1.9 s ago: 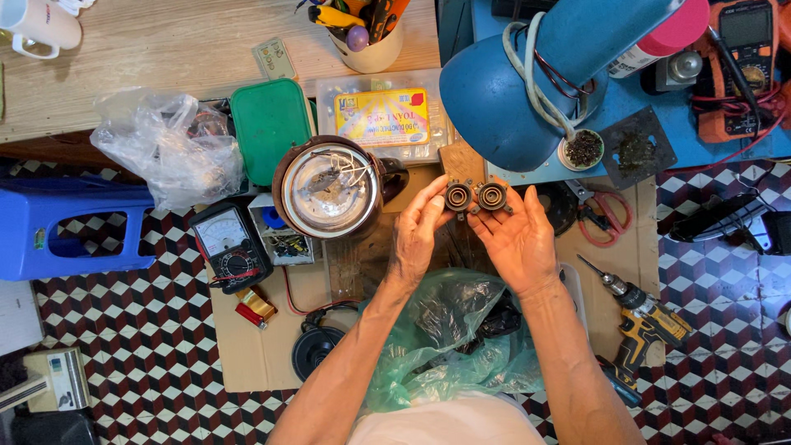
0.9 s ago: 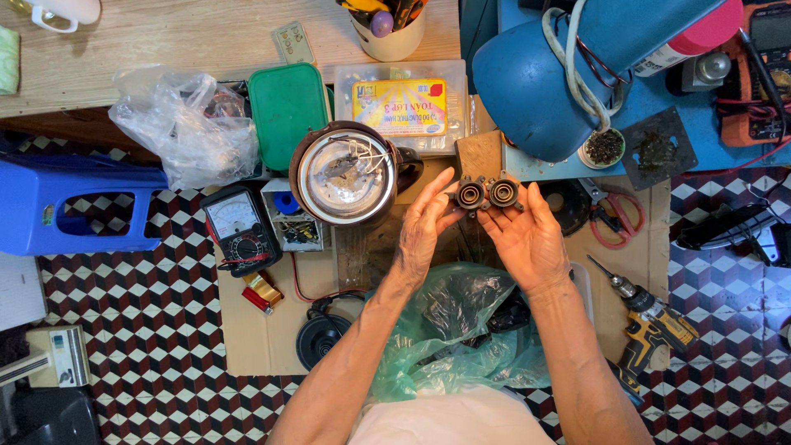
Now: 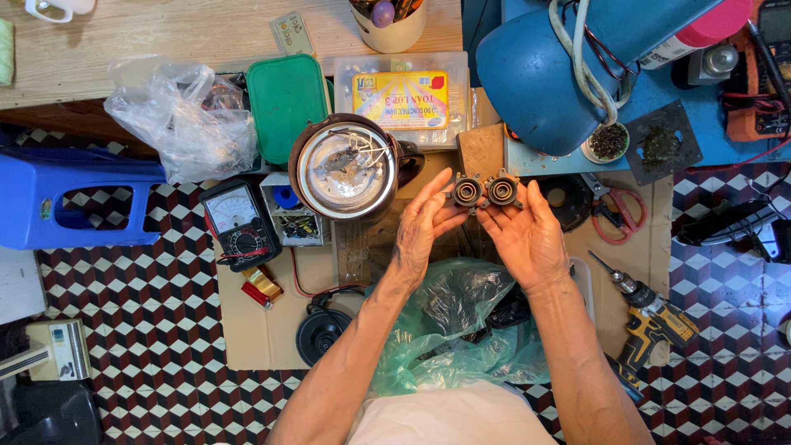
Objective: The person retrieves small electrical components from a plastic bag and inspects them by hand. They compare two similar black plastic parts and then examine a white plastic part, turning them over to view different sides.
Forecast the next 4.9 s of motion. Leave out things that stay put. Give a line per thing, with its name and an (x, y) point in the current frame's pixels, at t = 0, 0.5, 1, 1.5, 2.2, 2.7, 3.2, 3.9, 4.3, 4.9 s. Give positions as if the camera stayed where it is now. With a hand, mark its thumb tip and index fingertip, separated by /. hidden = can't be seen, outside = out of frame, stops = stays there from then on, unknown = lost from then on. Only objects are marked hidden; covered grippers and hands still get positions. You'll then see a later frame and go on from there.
black round kettle connector: (466, 192) (455, 194) (453, 195) (454, 192) (428, 223) (426, 231) (409, 225) stops
black round kettle connector with metal tabs: (502, 190) (496, 193) (494, 194) (501, 194) (511, 202) (508, 199) (494, 195) (495, 199) stops
left hand: (437, 194)/(448, 172) (431, 199)/(448, 180) (430, 199)/(447, 181) (429, 197)/(445, 179) (412, 222)/(424, 211) (414, 225)/(418, 217) (468, 195)/(477, 179) (474, 195)/(486, 179) stops
right hand: (537, 183)/(503, 177) (532, 184)/(497, 182) (529, 183)/(496, 186) (525, 187)/(498, 182) (536, 197)/(512, 182) (533, 197)/(516, 176) (484, 212)/(521, 162) (500, 214)/(535, 167) (522, 205)/(517, 186) (514, 206)/(516, 191)

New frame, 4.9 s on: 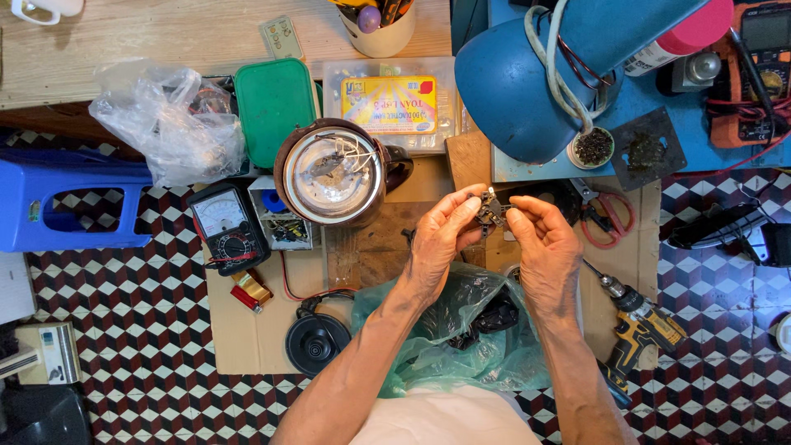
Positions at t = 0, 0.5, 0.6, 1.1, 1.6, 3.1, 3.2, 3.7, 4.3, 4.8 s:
left hand: (471, 203)/(485, 189) (468, 200)/(481, 199) (468, 199)/(479, 198) (467, 201)/(478, 197) (466, 203)/(479, 198) (460, 205)/(476, 196) (459, 205)/(477, 196) (463, 208)/(481, 194) (474, 219)/(479, 191) (474, 220)/(478, 190)

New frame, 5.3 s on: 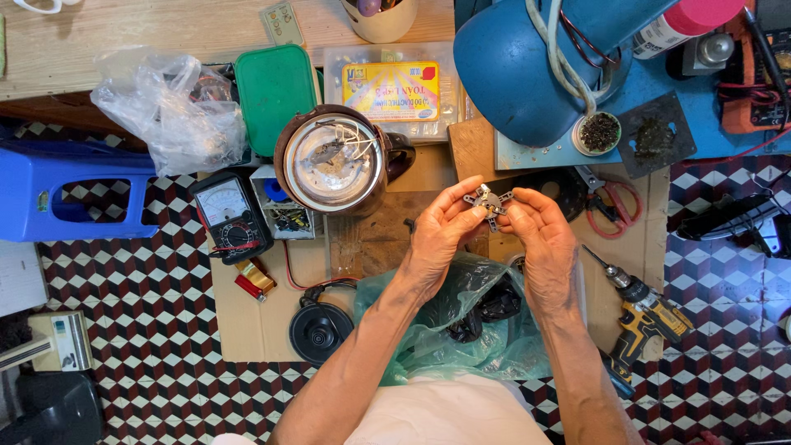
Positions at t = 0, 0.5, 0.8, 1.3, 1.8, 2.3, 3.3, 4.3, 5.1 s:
left hand: (478, 209)/(480, 180) (479, 211)/(479, 182) (468, 203)/(478, 183) (464, 205)/(478, 187) (457, 206)/(474, 192) (471, 218)/(473, 195) (464, 220)/(473, 201) (468, 221)/(475, 198) (471, 222)/(480, 201)
right hand: (515, 211)/(515, 194) (512, 213)/(506, 207) (514, 210)/(508, 205) (513, 211)/(507, 201) (515, 204)/(507, 196) (509, 218)/(503, 207) stops

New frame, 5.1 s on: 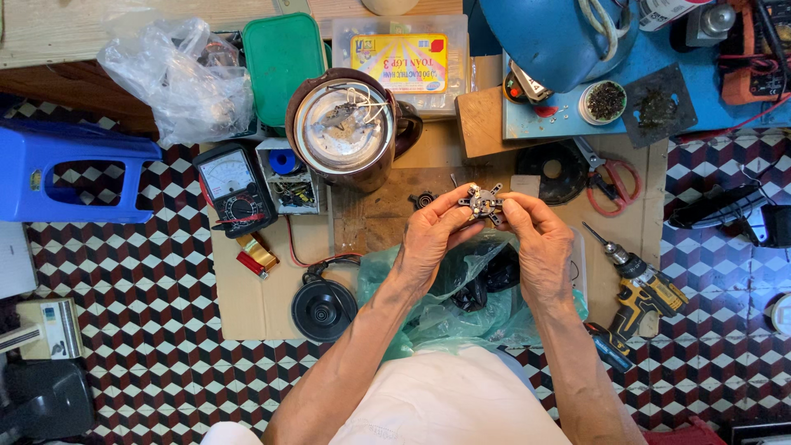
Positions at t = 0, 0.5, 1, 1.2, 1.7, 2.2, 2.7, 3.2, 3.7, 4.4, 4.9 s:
left hand: (466, 208)/(474, 188) (466, 208)/(474, 190) (468, 203)/(473, 197) (469, 201)/(470, 202) (462, 200)/(473, 194) (454, 198)/(470, 193) (451, 198)/(470, 194) (450, 200)/(469, 195) (450, 202)/(465, 193) (453, 204)/(464, 197) (456, 205)/(467, 195)
right hand: (510, 206)/(502, 197) (515, 205)/(505, 198) (515, 205)/(500, 204) (511, 209)/(495, 209) (510, 207)/(499, 205) (497, 215)/(493, 210) (489, 220)/(487, 208) (490, 222)/(485, 210) (490, 223)/(487, 210) (496, 219)/(493, 207) (496, 219)/(495, 205)

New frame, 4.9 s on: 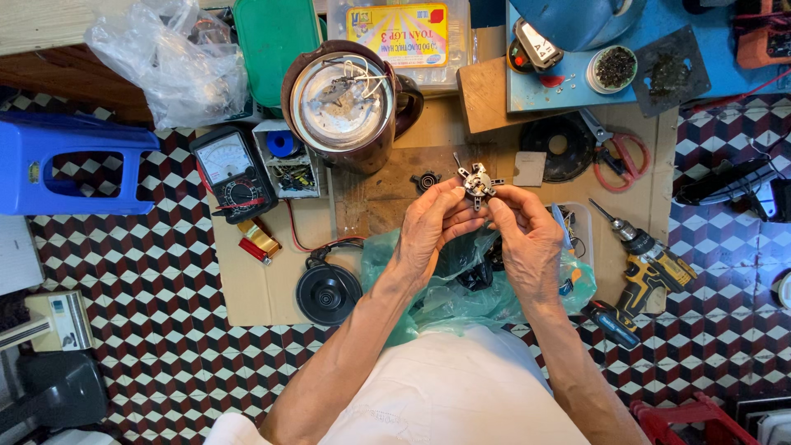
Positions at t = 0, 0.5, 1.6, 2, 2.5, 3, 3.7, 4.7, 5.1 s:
black round kettle connector: (426, 183) (426, 183) (426, 183) (426, 183) (413, 184) (407, 195) (446, 211) (455, 214) (456, 215)
black round kettle connector with metal tabs: (478, 185) (480, 187) (473, 199) (430, 248) (372, 210) (376, 205) (402, 204) (422, 215) (423, 214)
left hand: (455, 191)/(466, 180) (460, 196)/(469, 182) (456, 205)/(460, 186) (410, 240)/(417, 229) (364, 218)/(367, 209) (368, 210)/(370, 204) (391, 209)/(399, 191) (414, 227)/(418, 197) (416, 224)/(416, 198)
right hand: (496, 204)/(494, 190) (495, 204)/(497, 192) (489, 212)/(486, 204) (447, 257)/(448, 238) (415, 202)/(423, 176) (409, 216)/(422, 198) (469, 220)/(458, 194) (503, 198)/(462, 188) (505, 199)/(461, 190)

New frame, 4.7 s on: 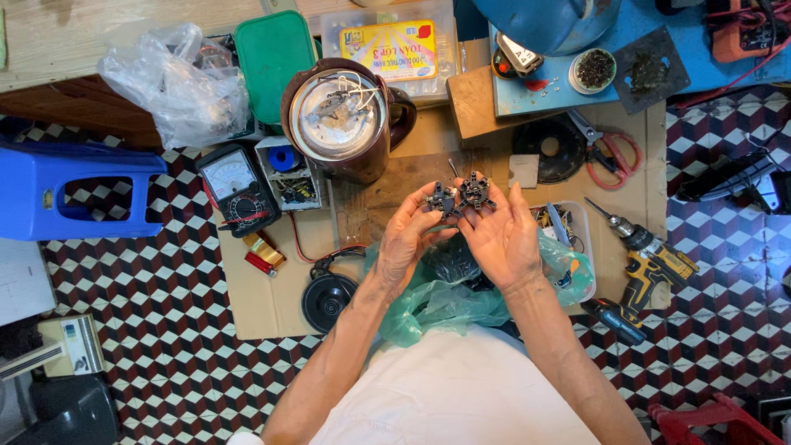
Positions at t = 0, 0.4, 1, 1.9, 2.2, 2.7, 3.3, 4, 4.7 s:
left hand: (435, 211)/(437, 186) (436, 208)/(435, 188) (435, 202)/(434, 179) (413, 194)/(437, 183) (414, 196)/(438, 185) (420, 196)/(434, 190) stops
right hand: (519, 183)/(479, 175) (521, 185)/(478, 178) (521, 186)/(478, 181) (516, 191)/(477, 185) (517, 192)/(479, 188) stops

